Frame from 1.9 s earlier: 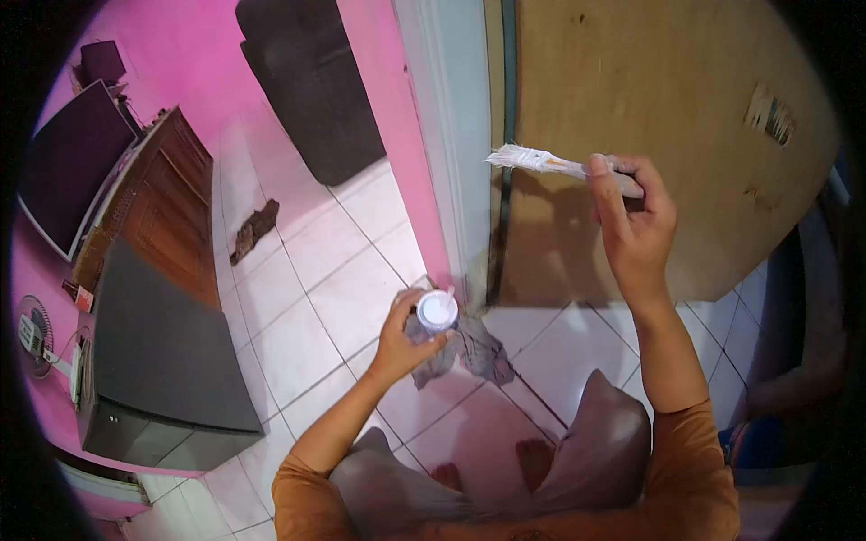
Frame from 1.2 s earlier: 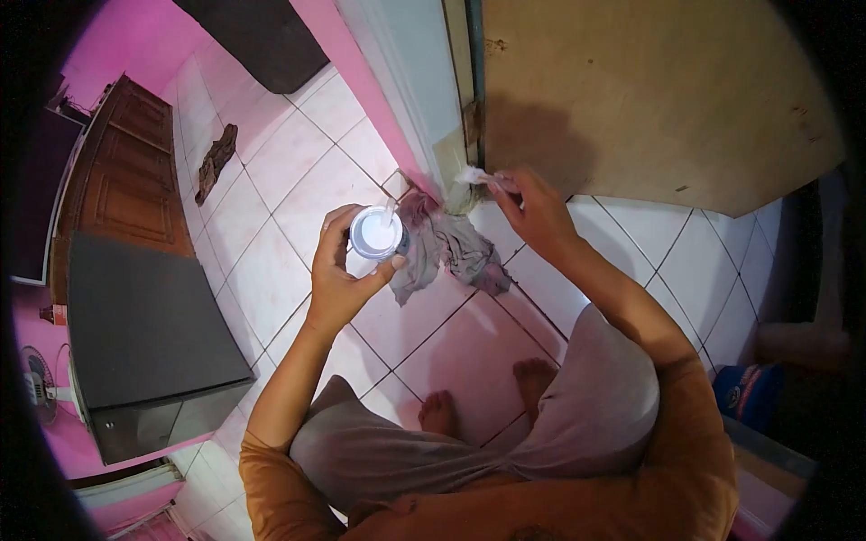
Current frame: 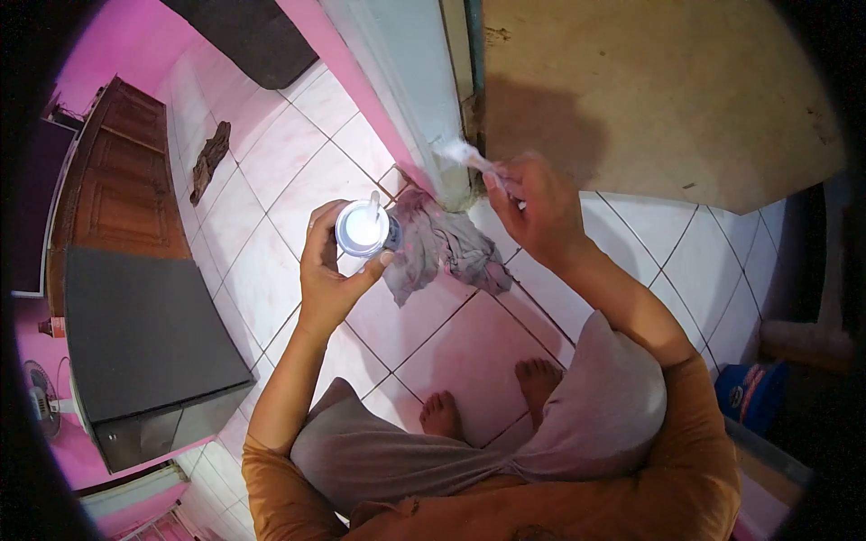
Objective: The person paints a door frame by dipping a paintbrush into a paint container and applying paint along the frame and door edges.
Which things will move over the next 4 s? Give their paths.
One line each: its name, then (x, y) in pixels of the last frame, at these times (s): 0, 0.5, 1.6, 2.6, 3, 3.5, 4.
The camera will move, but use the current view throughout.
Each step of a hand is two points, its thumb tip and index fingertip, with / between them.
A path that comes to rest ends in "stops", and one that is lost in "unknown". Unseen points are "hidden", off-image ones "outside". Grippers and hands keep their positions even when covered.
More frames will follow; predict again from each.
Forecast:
paint-covered paintbrush: (480, 164) (499, 151) (412, 216) (452, 192) (459, 192) (479, 153) (474, 165)
small can of white paint: (365, 230) (369, 235) (396, 234) (405, 222) (407, 220) (398, 206) (363, 226)
left hand: (388, 257)/(353, 203) (390, 262)/(356, 208) (412, 265)/(385, 209) (422, 254)/(391, 197) (424, 252)/(393, 195) (414, 235)/(384, 187) (383, 251)/(354, 206)
right hand: (486, 186)/(500, 171) (525, 164)/(536, 145) (433, 212)/(435, 197) (498, 162)/(492, 173) (511, 169)/(495, 171) (543, 147)/(528, 146) (489, 172)/(495, 161)

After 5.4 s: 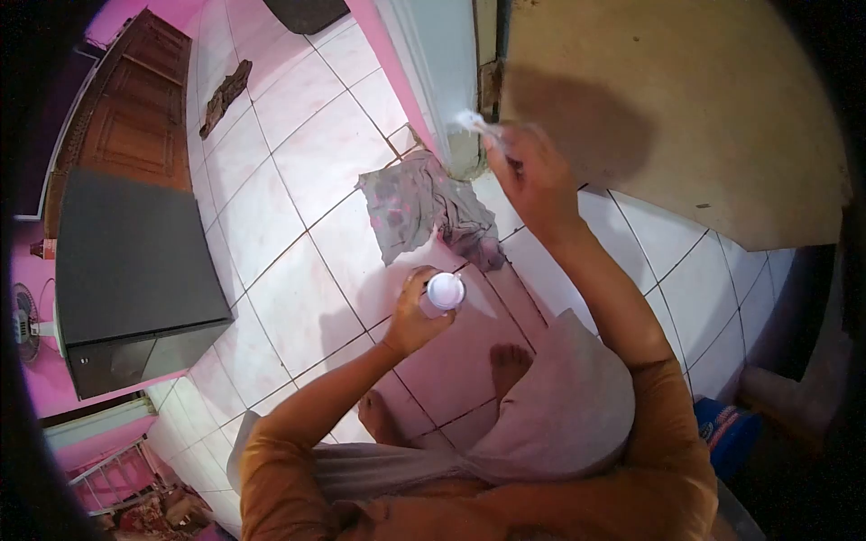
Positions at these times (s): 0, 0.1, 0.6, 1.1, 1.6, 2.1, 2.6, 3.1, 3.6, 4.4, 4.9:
paint-covered paintbrush: (487, 133) (489, 111) (469, 115) (496, 141) (498, 142) (500, 137) (498, 124) (521, 127) (520, 146) (491, 146) (492, 140)
small can of white paint: (444, 292) (450, 299) (447, 301) (451, 306) stops
left hand: (453, 310)/(438, 273) (458, 314)/(444, 279) (454, 316)/(441, 282) (457, 318)/(447, 286) (457, 319)/(449, 289) (459, 320)/(451, 288) (452, 317)/(443, 283) (468, 243)/(476, 216) (505, 205)/(503, 182) (279, 287)/(277, 276) (288, 316)/(284, 302)
right hand: (490, 148)/(501, 137) (496, 134)/(511, 119) (478, 137)/(492, 120) (501, 156)/(514, 148) (502, 152)/(512, 143) (502, 145)/(512, 137) (503, 133)/(511, 126) (536, 143)/(543, 132) (533, 163)/(541, 152) (491, 159)/(502, 151) (490, 156)/(503, 146)

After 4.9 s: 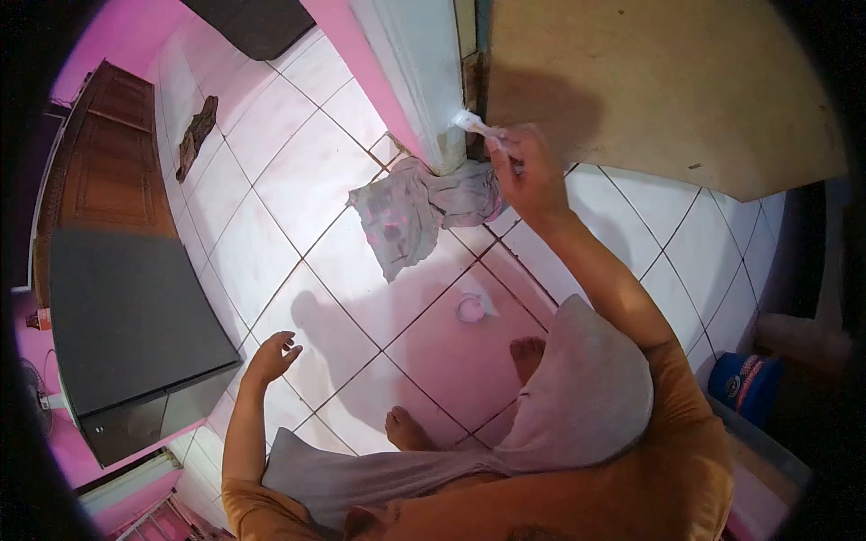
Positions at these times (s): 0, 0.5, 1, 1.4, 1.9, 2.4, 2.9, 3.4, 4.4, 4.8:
paint-covered paintbrush: (487, 133) (479, 142) (478, 158) (482, 151) (476, 147) (479, 134) (504, 161) (477, 230) (488, 202) (483, 201)
small can of white paint: (470, 310) (470, 310) (470, 310) (470, 310) (470, 310) (469, 309) (459, 292) (440, 246) (446, 226) (444, 213)
left hand: (299, 349)/(292, 336) (305, 351)/(297, 335) (440, 345)/(424, 296) (470, 330)/(452, 286) (476, 322)/(460, 288) (472, 324)/(460, 292) (469, 304)/(451, 274) (454, 260)/(428, 229) (462, 238)/(433, 207) (461, 224)/(436, 195)
right hand: (488, 149)/(499, 137) (487, 162)/(497, 152) (486, 170)/(496, 158) (495, 162)/(503, 154) (484, 158)/(488, 148) (484, 152)/(489, 141) (525, 163)/(528, 155) (497, 232)/(493, 215) (512, 195)/(508, 193) (519, 194)/(512, 197)

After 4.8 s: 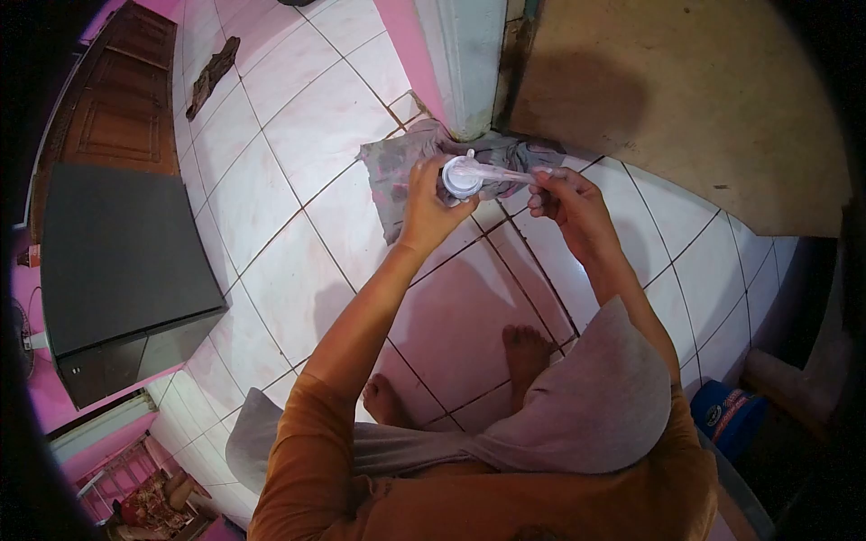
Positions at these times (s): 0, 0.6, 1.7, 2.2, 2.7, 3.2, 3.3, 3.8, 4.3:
paint-covered paintbrush: (503, 174) (520, 149) (515, 129) (519, 130) (504, 149) (493, 139) (496, 131) (497, 140) (480, 139)
small can of white paint: (459, 180) (442, 193) (287, 283) (272, 307) (272, 303) (270, 307) (272, 310) stops
left hand: (475, 195)/(454, 160) (456, 207)/(434, 173) (317, 320)/(263, 249) (302, 335)/(244, 274) (298, 333)/(241, 273) (297, 338)/(243, 276) (300, 341)/(245, 279) (308, 345)/(252, 282) (306, 344)/(252, 281)
right hand: (543, 174)/(535, 175) (533, 154)/(534, 154) (517, 138)/(530, 138) (524, 144)/(535, 144) (506, 156)/(516, 157) (493, 148)/(507, 147) (499, 144)/(513, 143) (502, 158)/(515, 152) (491, 170)/(492, 156)

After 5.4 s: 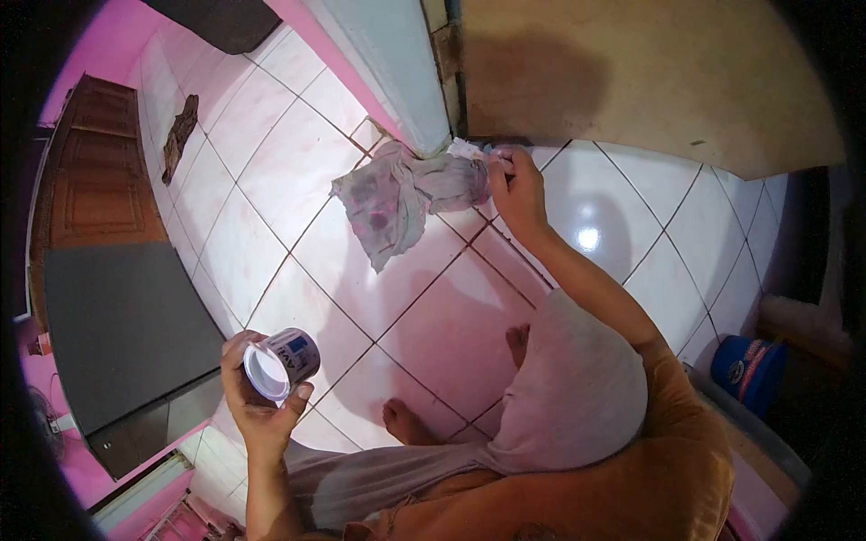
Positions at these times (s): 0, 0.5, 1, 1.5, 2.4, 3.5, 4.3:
paint-covered paintbrush: (482, 157) (474, 158) (475, 148) (413, 182) (423, 173) (466, 167) (471, 160)
small can of white paint: (280, 365) (284, 364) (278, 365) (255, 373) (249, 376) (268, 370) (269, 372)
left hand: (311, 388)/(251, 340) (317, 387)/(255, 336) (311, 391)/(250, 340) (292, 400)/(229, 348) (285, 404)/(226, 350) (305, 397)/(247, 345) (301, 393)/(244, 349)
right hand: (490, 163)/(496, 159) (479, 163)/(483, 161) (483, 154)/(488, 156) (436, 202)/(426, 184) (447, 196)/(436, 179) (477, 175)/(480, 167) (499, 164)/(496, 154)

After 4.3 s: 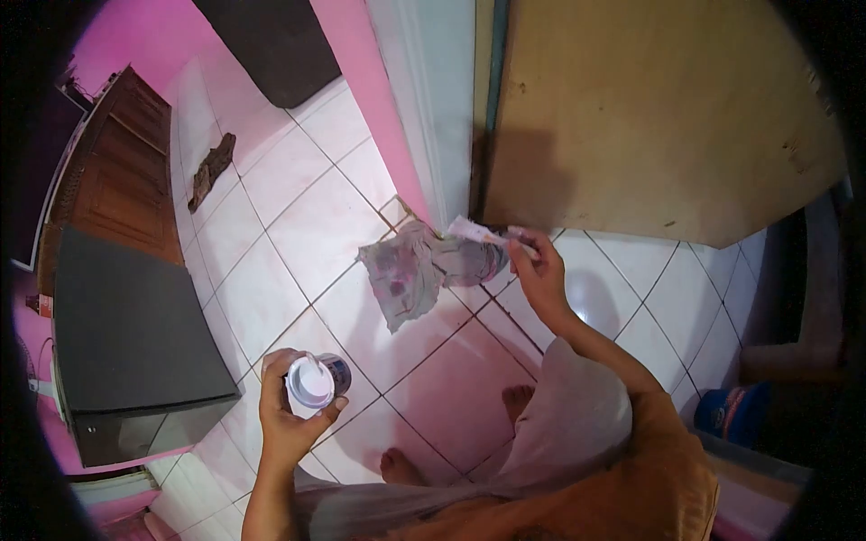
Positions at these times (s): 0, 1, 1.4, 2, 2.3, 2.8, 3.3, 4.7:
paint-covered paintbrush: (492, 238) (622, 215) hidden hidden hidden hidden hidden hidden
small can of white paint: (317, 381) (261, 415) hidden hidden hidden hidden hidden hidden
left hand: (341, 405)/(300, 356) (307, 444)/(229, 377) unknown
right hand: (513, 242)/(510, 235) (682, 233)/(656, 218) unknown

